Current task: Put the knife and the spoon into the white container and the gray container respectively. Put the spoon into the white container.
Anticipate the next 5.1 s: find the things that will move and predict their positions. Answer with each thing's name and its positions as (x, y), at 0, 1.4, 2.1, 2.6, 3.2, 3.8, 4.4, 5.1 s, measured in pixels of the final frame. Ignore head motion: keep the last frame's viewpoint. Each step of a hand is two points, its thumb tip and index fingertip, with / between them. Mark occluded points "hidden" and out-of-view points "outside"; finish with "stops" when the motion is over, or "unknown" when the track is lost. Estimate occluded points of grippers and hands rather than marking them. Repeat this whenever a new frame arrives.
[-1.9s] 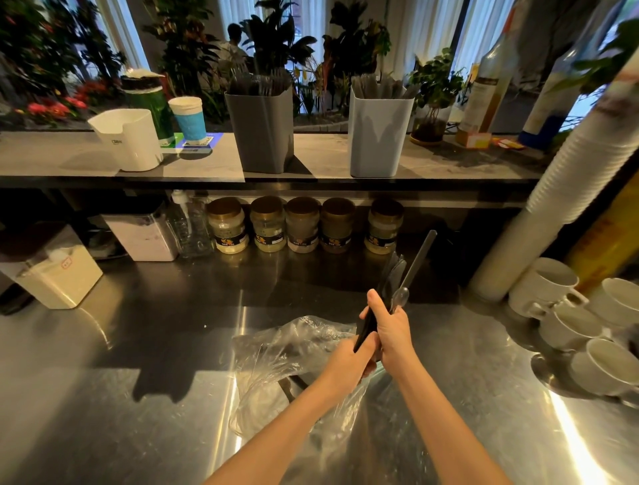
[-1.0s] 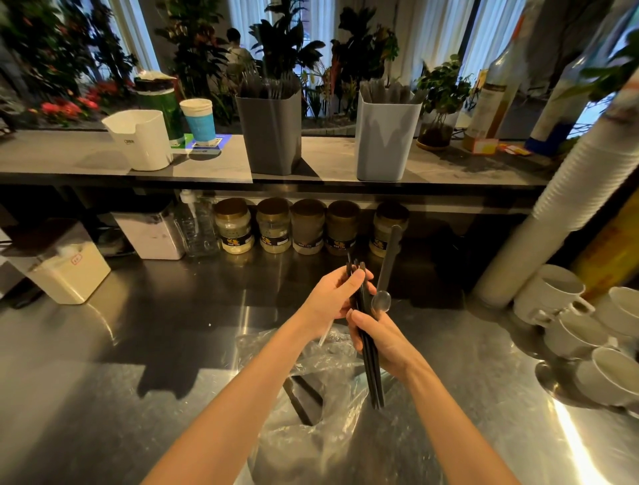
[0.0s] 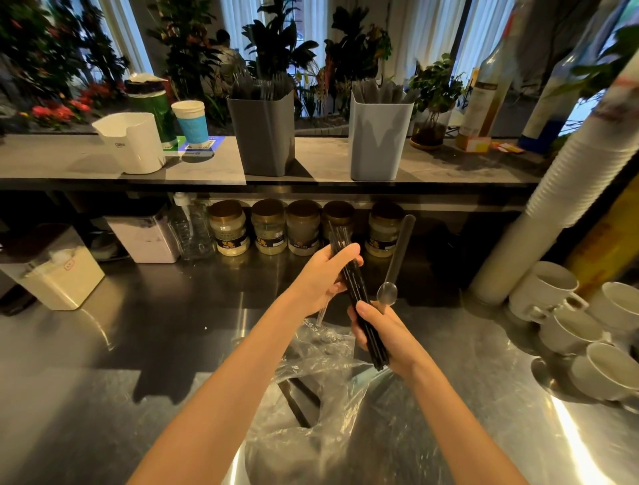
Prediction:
bunch of black plastic knives: (357, 295) (373, 86) (378, 52) (385, 74) (378, 91) hidden hidden hidden
single dark plastic knife: (396, 260) (406, 69) outside outside (390, 7) outside (412, 69) (368, 231)
clear plastic spoon: (386, 296) hidden (438, 15) (410, 29) (412, 32) (413, 35) (386, 135) (351, 261)
left hand: (358, 246)/(362, 253) (378, 56)/(380, 67) (388, 38)/(387, 44) (399, 88)/(395, 87) (388, 90)/(375, 95) (364, 68)/(366, 73) (400, 101)/(400, 112) (345, 234)/(350, 228)
right hand: (348, 302)/(350, 322) (382, 114)/(373, 132) (408, 18)/(403, 26) (383, 47)/(389, 54) (384, 66)/(384, 68) (400, 31)/(390, 62) (396, 103)/(380, 124) (347, 245)/(328, 268)

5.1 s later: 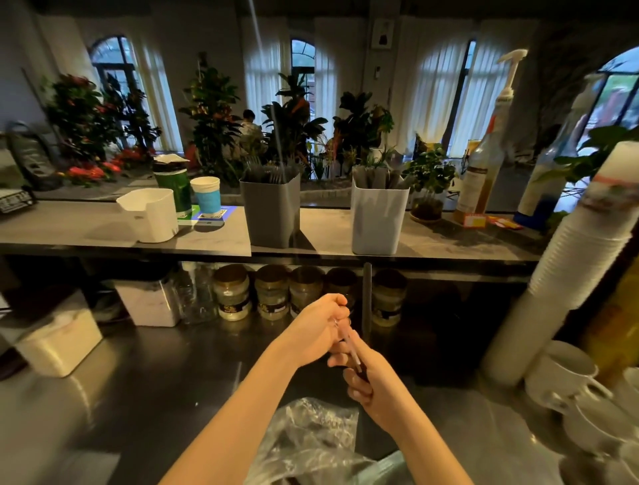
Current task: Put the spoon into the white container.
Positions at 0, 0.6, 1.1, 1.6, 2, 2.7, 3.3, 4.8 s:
single dark plastic knife: (366, 315) (345, 343) (356, 384) (357, 360) (334, 317) (333, 240) (383, 147) hidden
clear plastic spoon: (349, 345) (330, 373) (281, 350) hidden hidden hidden hidden (339, 177)
left hand: (344, 314)/(349, 308) (323, 326)/(332, 321) (348, 391)/(351, 378) (354, 367)/(360, 382) (321, 288)/(319, 281) (317, 209)/(322, 202) (377, 101)/(381, 94) (338, 147)/(355, 151)
right hand: (345, 329)/(325, 352) (352, 361)/(331, 380) (366, 371)/(358, 380) (370, 346)/(357, 350) (332, 294)/(323, 294) (339, 257)/(332, 254) (412, 151)/(414, 137) (337, 181)/(330, 190)

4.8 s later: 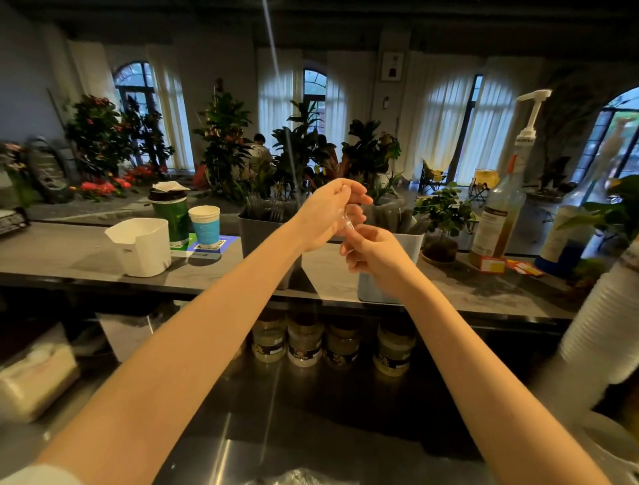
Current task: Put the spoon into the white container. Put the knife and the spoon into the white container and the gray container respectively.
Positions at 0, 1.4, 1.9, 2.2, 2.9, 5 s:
clear plastic spoon: (346, 222) (115, 204) hidden hidden hidden hidden
clear plastic bag: (300, 478) (300, 478) (300, 478) (300, 478) (300, 478) outside
left hand: (347, 188)/(365, 194) (111, 191)/(114, 194) (144, 229)/(136, 227) (130, 215)/(138, 215) outside unknown
right hand: (345, 227)/(336, 237) (118, 210)/(122, 210) (152, 218)/(156, 221) (161, 223)/(163, 221) outside outside

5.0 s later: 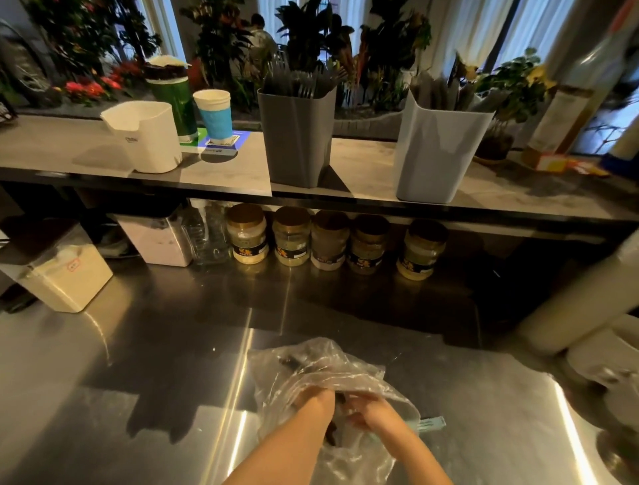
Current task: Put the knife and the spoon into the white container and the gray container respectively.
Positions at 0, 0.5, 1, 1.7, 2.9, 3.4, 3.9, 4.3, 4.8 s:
clear plastic bag: (334, 405) (327, 429) (320, 449) (321, 458) outside outside outside stops
bunch of black plastic knives: hidden (314, 435) (308, 449) (313, 454) (320, 479) (328, 460) (313, 453) (316, 437) (310, 441)
right hand: (350, 403)/(341, 406) (338, 392)/(338, 406) (334, 414)/(326, 421) (321, 419)/(324, 432) (320, 395)/(318, 399) (317, 398)/(327, 391) (344, 387)/(323, 403) (321, 439)/(318, 412) (338, 396)/(327, 396)

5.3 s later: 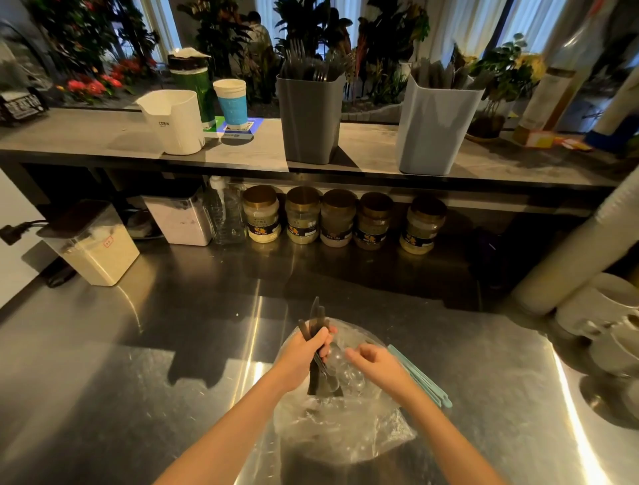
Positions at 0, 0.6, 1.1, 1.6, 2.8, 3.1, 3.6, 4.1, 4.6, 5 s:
bunch of black plastic knives: (318, 355) (335, 347) (341, 338) (337, 342) (344, 317) (346, 319) (371, 305) (391, 297) (379, 315) (387, 313)
small clear plastic spoons: (327, 372) (337, 342) (342, 310) (346, 294) (411, 351) (420, 325) (442, 294) (450, 272) (417, 270) (426, 270)
left hand: (326, 330)/(337, 335) (326, 293)/(344, 304) (300, 277)/(327, 288) (304, 290)/(319, 296) (294, 297)/(307, 305) (314, 294)/(319, 309) (321, 292)/(331, 297) (328, 293)/(349, 308) (366, 314)/(375, 326) (368, 329)/(373, 343)
right hand: (342, 351)/(354, 370) (322, 351)/(344, 350) (334, 325)/(340, 335) (338, 309)/(335, 328) (366, 354)/(366, 326) (369, 310)/(376, 311) (392, 285)/(388, 285) (410, 269)/(402, 273) (382, 284)/(371, 289) (397, 280)/(387, 281)

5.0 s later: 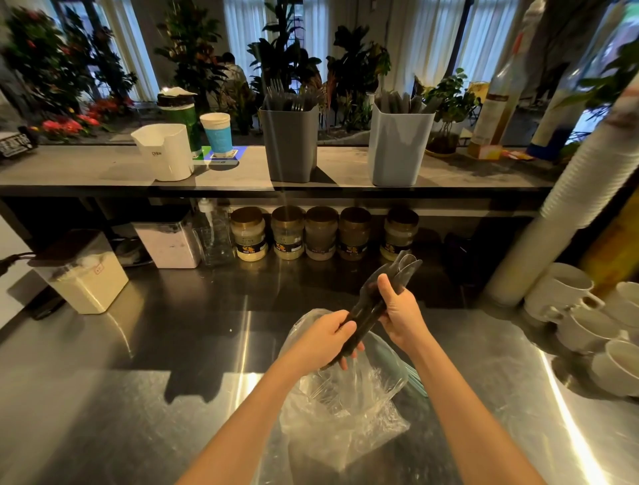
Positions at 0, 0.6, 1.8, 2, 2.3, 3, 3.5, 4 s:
bunch of black plastic knives: (371, 305) (376, 305) (368, 299) (362, 299) (351, 290) (350, 300) (344, 300) (346, 310)
small clear plastic spoons: (401, 265) (420, 266) (433, 295) (415, 291) (419, 294) (414, 269) (394, 259) (421, 286)
left hand: (355, 320)/(361, 331) (324, 304)/(331, 316) (348, 300)/(355, 315) (336, 293)/(341, 309) (320, 276)/(323, 281) (322, 280)/(341, 294) (326, 288)/(344, 287) (323, 311)/(329, 309)
right hand: (378, 275)/(369, 278) (388, 272)/(376, 279) (405, 287)/(399, 288) (385, 287)/(378, 286) (389, 290)/(377, 285) (388, 276)/(375, 285) (370, 272)/(358, 286) (396, 281)/(380, 277)

